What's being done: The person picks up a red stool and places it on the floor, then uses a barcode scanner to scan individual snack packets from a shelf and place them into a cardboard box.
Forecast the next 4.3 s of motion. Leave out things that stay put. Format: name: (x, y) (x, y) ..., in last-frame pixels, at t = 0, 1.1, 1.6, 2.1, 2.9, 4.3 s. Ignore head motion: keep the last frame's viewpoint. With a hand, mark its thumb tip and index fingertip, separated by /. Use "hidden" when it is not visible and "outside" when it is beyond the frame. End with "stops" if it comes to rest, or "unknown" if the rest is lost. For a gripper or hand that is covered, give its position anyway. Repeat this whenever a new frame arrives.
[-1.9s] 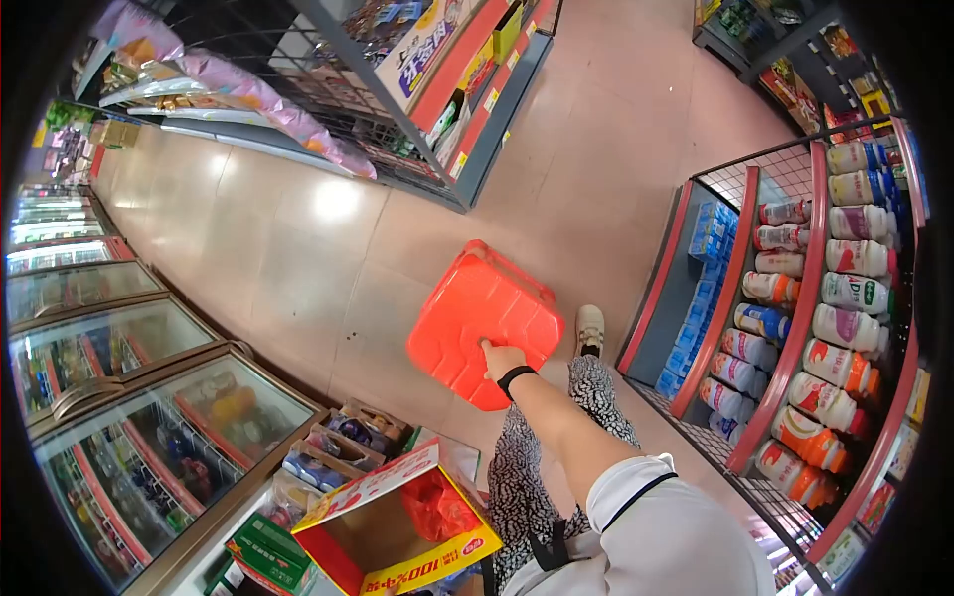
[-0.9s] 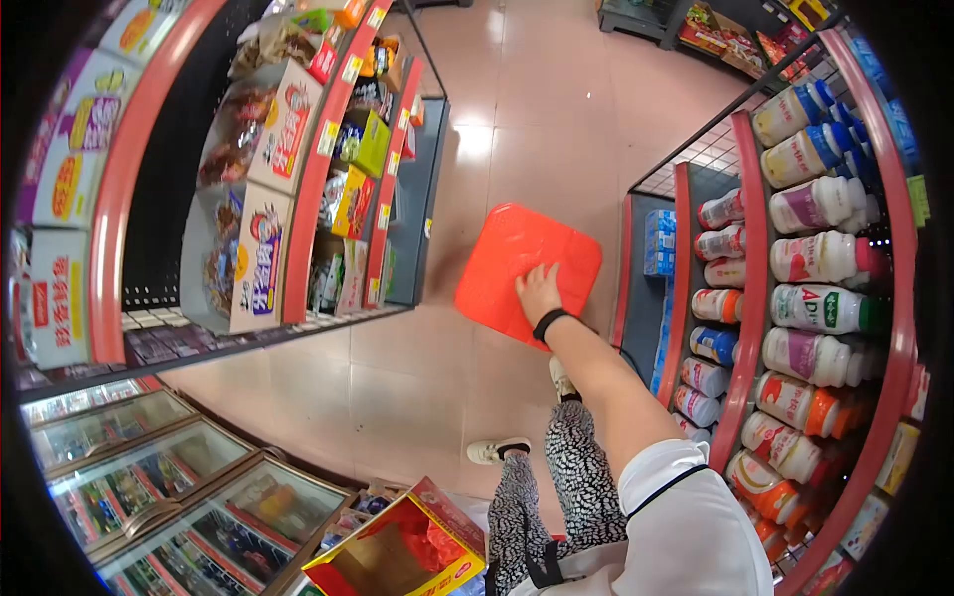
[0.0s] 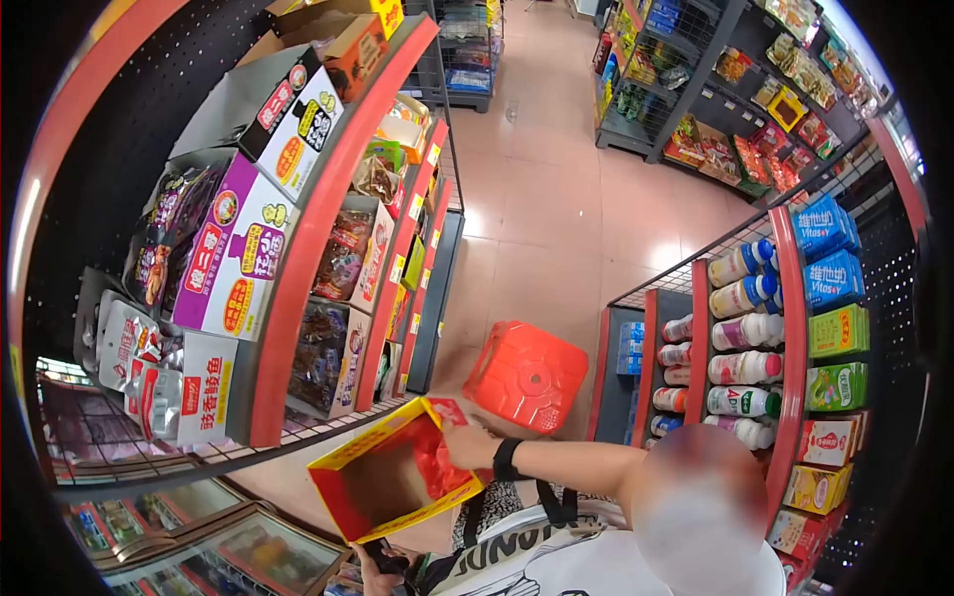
yellow and red cardboard box: (396, 471) (497, 365) (492, 233) (488, 240) (453, 297) (466, 335)
black barcode scanner: (383, 557) (409, 540) (461, 521) (502, 477) (422, 435) (428, 409)
left hand: (366, 543)/(386, 546) (409, 529)/(413, 533) (449, 502)/(460, 501) (496, 471)/(503, 470) (427, 429)/(428, 429) (465, 396)/(437, 399)
right hand: (455, 447)/(451, 427) (555, 300)/(538, 271) (532, 162)/(519, 161) (511, 170)/(495, 171) (483, 233)/(468, 233) (557, 297)/(557, 301)

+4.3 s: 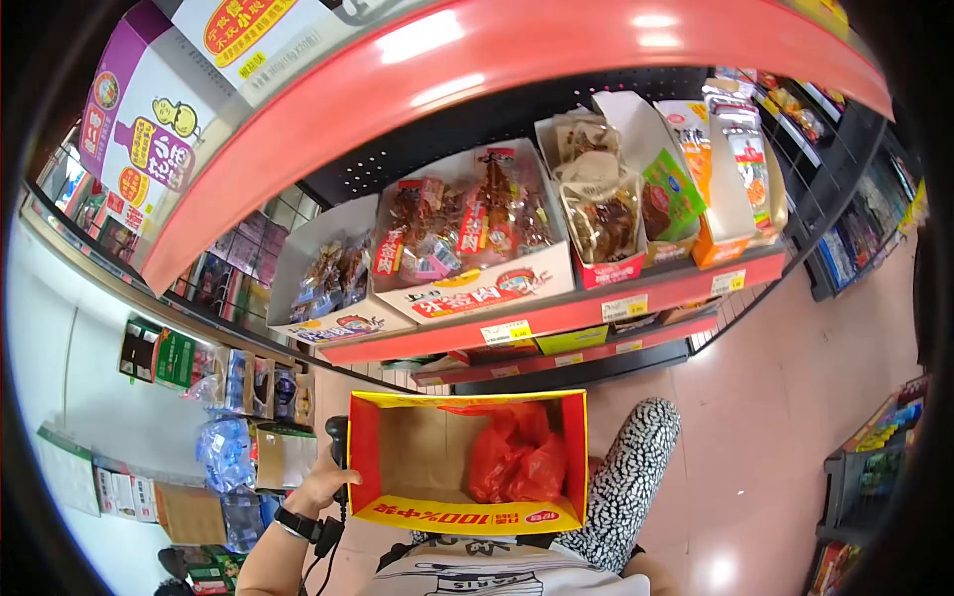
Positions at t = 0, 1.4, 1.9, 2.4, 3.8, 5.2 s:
yellow and red cardboard box: (468, 460) (476, 438) (496, 413) (508, 414) (487, 428) (473, 416)
black barcode scanner: (338, 440) (326, 468) (347, 430) (345, 422) (329, 432) (279, 441)
left hand: (364, 482)/(362, 445) (359, 497)/(354, 468) (374, 462)/(370, 432) (375, 453)/(361, 433) (361, 471)/(349, 437) (281, 450)/(296, 439)
right hand: (617, 520)/(612, 520) (565, 477)/(581, 422) (584, 459)/(607, 396) (616, 452)/(625, 398) unknown

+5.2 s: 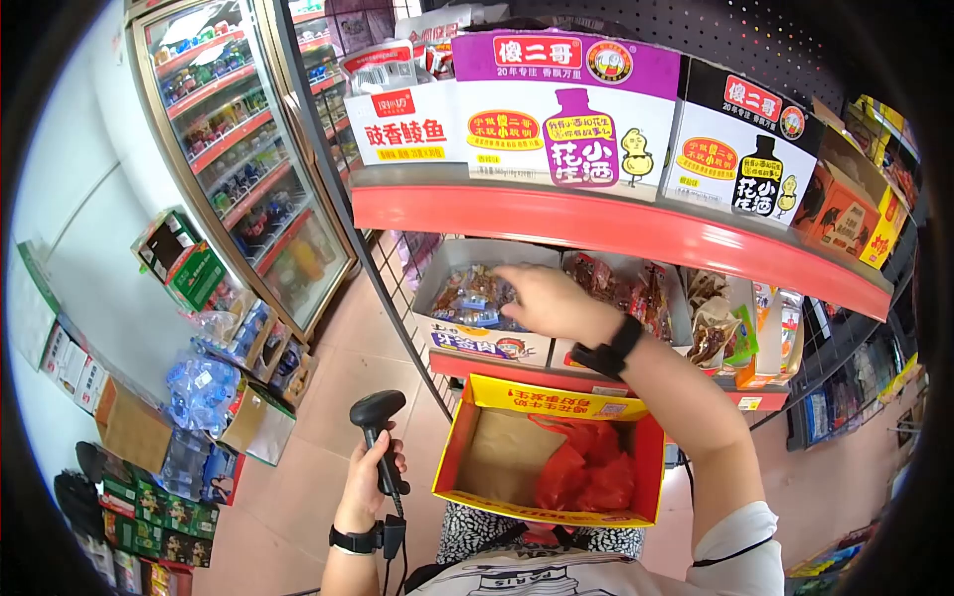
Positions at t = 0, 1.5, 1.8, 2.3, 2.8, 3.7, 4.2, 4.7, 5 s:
black barcode scanner: (379, 423) (326, 387) (332, 382) (376, 387) (415, 403) (437, 394) (424, 426) (441, 434) (444, 428)
clear and blue meat snack packet: hidden hidden hidden hidden hidden (523, 424) (528, 409) (552, 418) (554, 439)
left hand: (385, 433)/(394, 427) (330, 376)/(334, 390) (338, 371)/(340, 386) (383, 399)/(384, 395) (425, 422)/(428, 417) (445, 408)/(453, 404) (422, 449)/(434, 436) (440, 461)/(449, 452) (444, 453)/(456, 444)
right hand: (510, 309)/(502, 278) outside outside (465, 328)/(456, 315) (488, 293)/(485, 283) (556, 428)/(545, 418) (566, 419)/(561, 410) (565, 418)/(565, 409) (548, 408)/(553, 411)

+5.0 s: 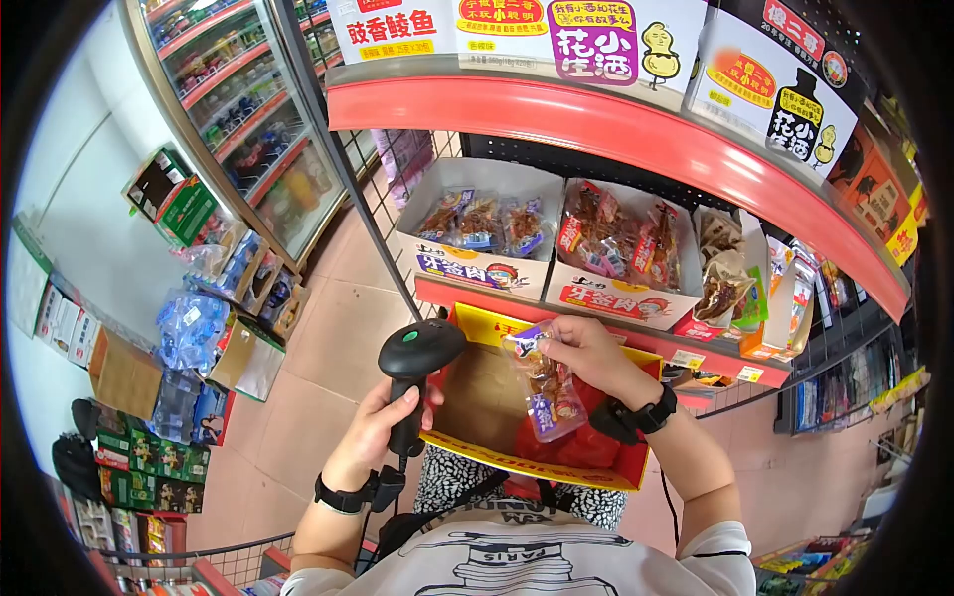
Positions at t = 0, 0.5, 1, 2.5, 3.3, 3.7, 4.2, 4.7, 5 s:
black barcode scanner: (419, 361) (444, 343) (410, 340) (426, 405) (392, 394) (394, 390) (399, 391) (402, 382) (411, 383)
clear and blue meat snack packet: (543, 383) (476, 392) (490, 366) (509, 366) (495, 369) (493, 403) stops
clear and blue meat snack packet: hidden hidden hidden hidden hidden hidden (519, 225) (570, 236) (574, 264)
left hand: (416, 390)/(433, 380) (460, 387)/(463, 365) (419, 378)/(430, 353) (422, 446)/(425, 421) (393, 431)/(389, 422) (395, 429)/(390, 424) (399, 430)/(395, 422) (403, 425)/(400, 416) unknown
right hand: (539, 348)/(544, 351) (487, 386)/(481, 372) (541, 374)/(519, 350) (564, 348)/(544, 324) (529, 380)/(533, 381) (481, 362)/(466, 352) (534, 237)/(524, 232) (648, 207)/(631, 210) (640, 242)/(630, 252)

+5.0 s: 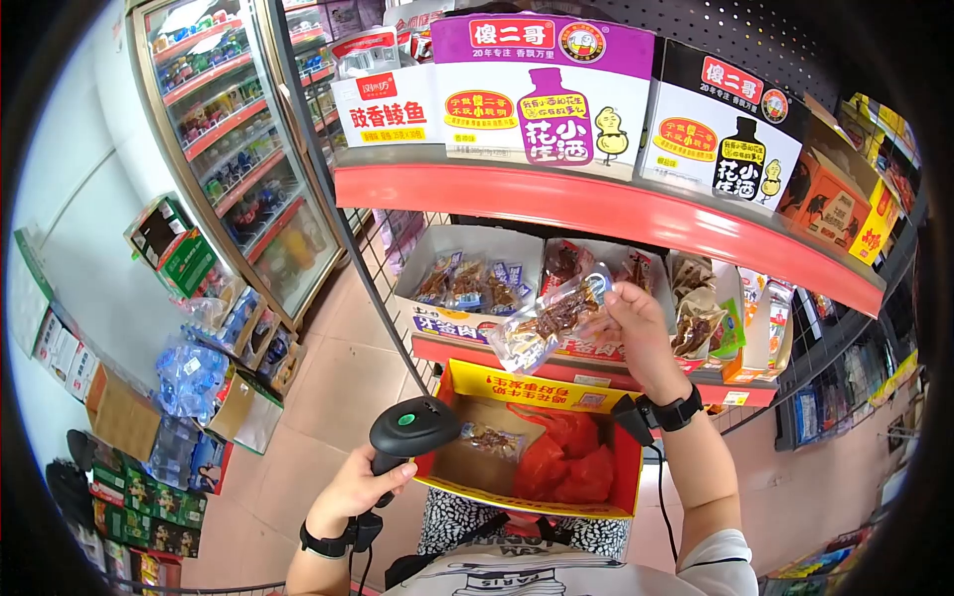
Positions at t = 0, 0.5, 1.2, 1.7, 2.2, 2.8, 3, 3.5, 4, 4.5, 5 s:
black barcode scanner: (413, 430) (425, 430) (447, 423) (445, 427) (435, 428) (436, 437) (433, 437) (433, 434) (419, 414) (444, 409) (448, 408)
clear and blue meat snack packet: (553, 317) (523, 364) (498, 392) (497, 396) (494, 406) (493, 415) (492, 422) (491, 426) (488, 430) (477, 455) (495, 455)
right hand: (610, 293)/(602, 303) (570, 347)/(555, 347) (524, 394)/(504, 387) (520, 399)/(499, 391) (518, 400)/(502, 394) (525, 398)/(503, 391) (522, 400)/(504, 393) (525, 400)/(503, 394) (519, 401)/(505, 396) (482, 416)/(471, 411) (481, 421)/(472, 411)

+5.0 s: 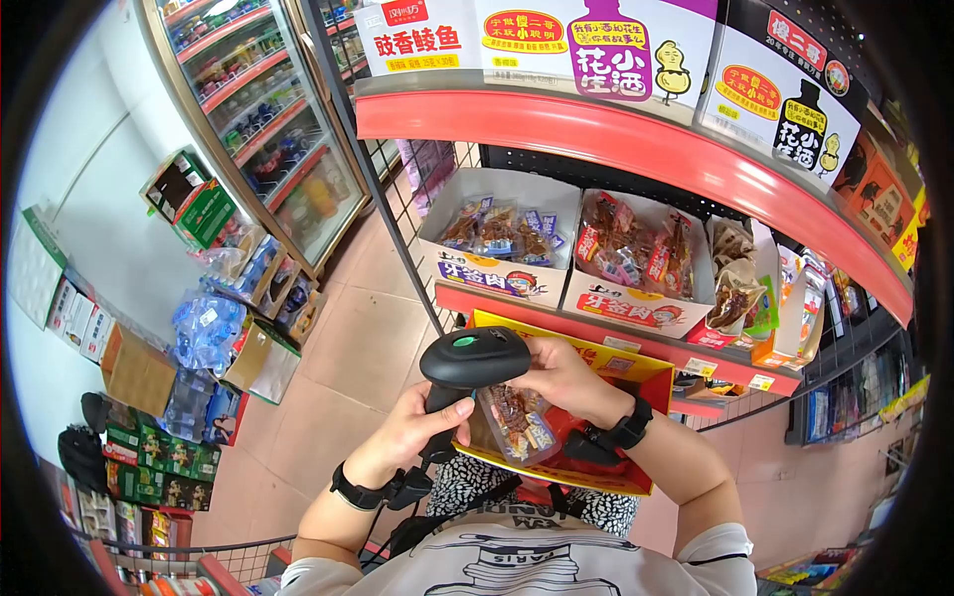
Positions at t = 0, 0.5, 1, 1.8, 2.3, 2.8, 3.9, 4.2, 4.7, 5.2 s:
black barcode scanner: (471, 364) (443, 339) (436, 344) (448, 349) (448, 351) (446, 348) (495, 411) (497, 406) (449, 367) (419, 363)
clear and blue meat snack packet: (517, 419) (499, 383) (533, 322) (529, 329) (528, 333) (530, 323) (579, 376) (579, 374) (555, 388) (508, 401)
left hand: (471, 405)/(474, 402) (448, 376)/(454, 373) (443, 375)/(457, 368) (456, 382)/(470, 374) (460, 381)/(468, 389) (457, 383)/(464, 374) (476, 448)/(473, 420) (482, 444)/(482, 415) (448, 410)/(442, 392) (418, 397)/(410, 399)
right hand: (505, 380)/(496, 369) (515, 400)/(500, 395) (545, 351)/(537, 348) (539, 357)/(537, 356) (538, 360)/(538, 358) (542, 356)/(537, 342) (593, 362)/(582, 357) (592, 361)/(582, 357) (569, 378)/(563, 373) (512, 365)/(503, 357)

